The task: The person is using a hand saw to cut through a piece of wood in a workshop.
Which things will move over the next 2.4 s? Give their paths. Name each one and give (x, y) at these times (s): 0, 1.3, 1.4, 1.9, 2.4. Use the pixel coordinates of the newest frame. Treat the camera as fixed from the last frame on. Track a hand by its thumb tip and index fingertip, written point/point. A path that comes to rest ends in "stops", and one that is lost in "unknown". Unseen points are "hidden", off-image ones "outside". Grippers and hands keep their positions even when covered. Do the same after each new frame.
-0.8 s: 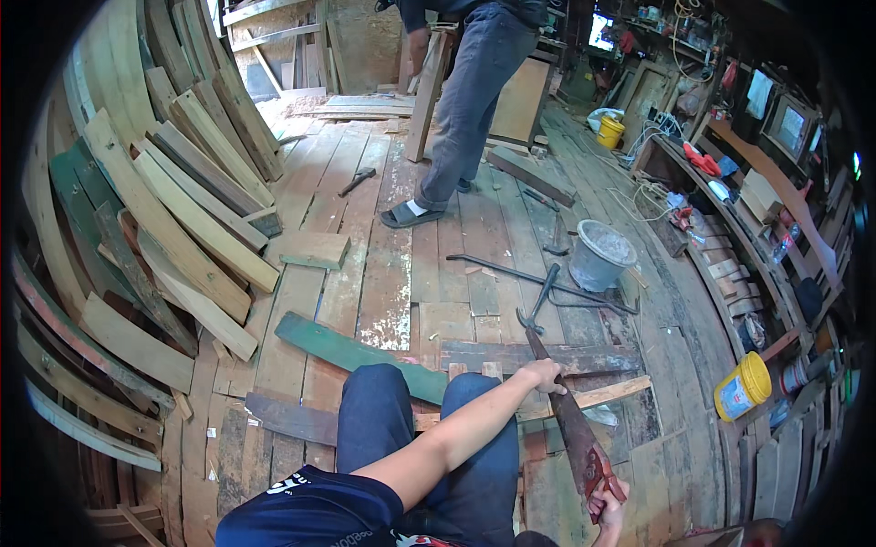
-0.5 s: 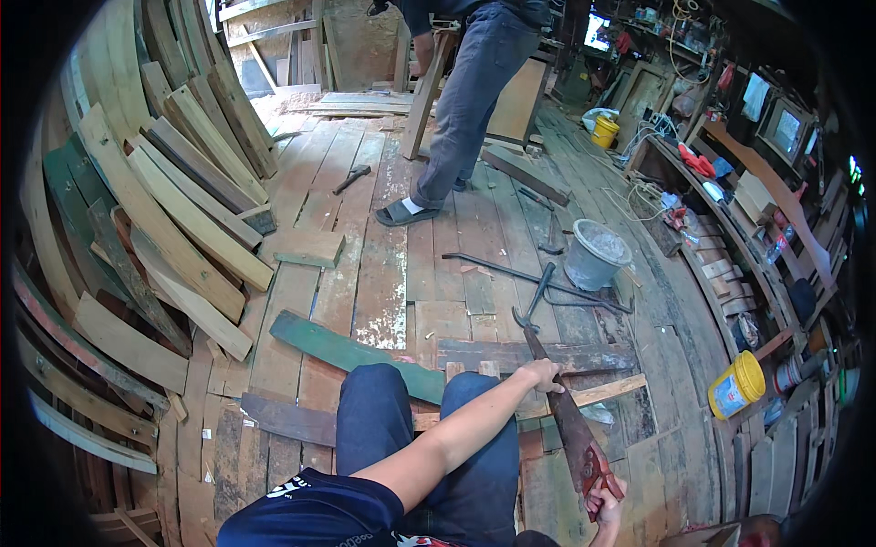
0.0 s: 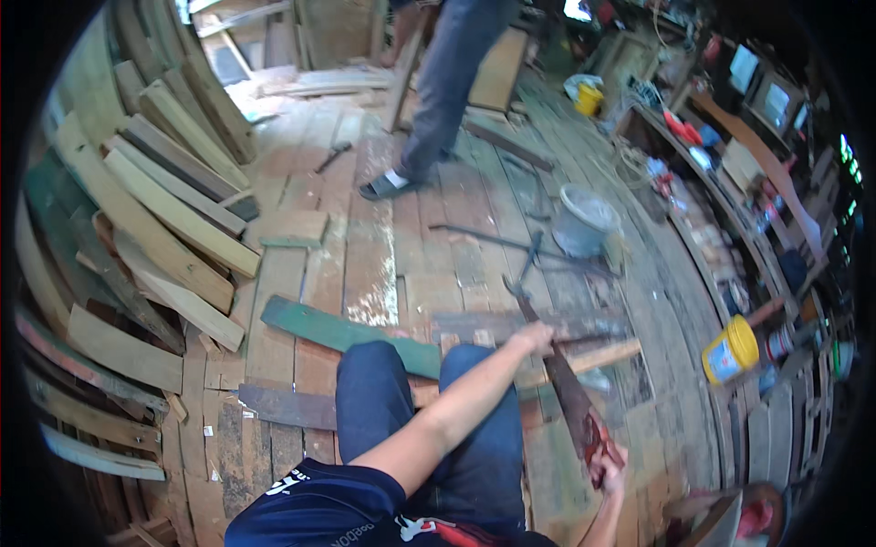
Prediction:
hand saw with red handle: (574, 402) (565, 402) (566, 403) (572, 403) (561, 388)
left hand: (550, 353)/(550, 341) (542, 352)/(538, 344) (549, 353)/(541, 346) (544, 341)/(538, 333) (554, 324)/(546, 317)
right hand: (598, 456)/(601, 459) (587, 458)/(589, 461) (588, 458)/(589, 462) (603, 458)/(593, 459) (584, 435)/(580, 436)

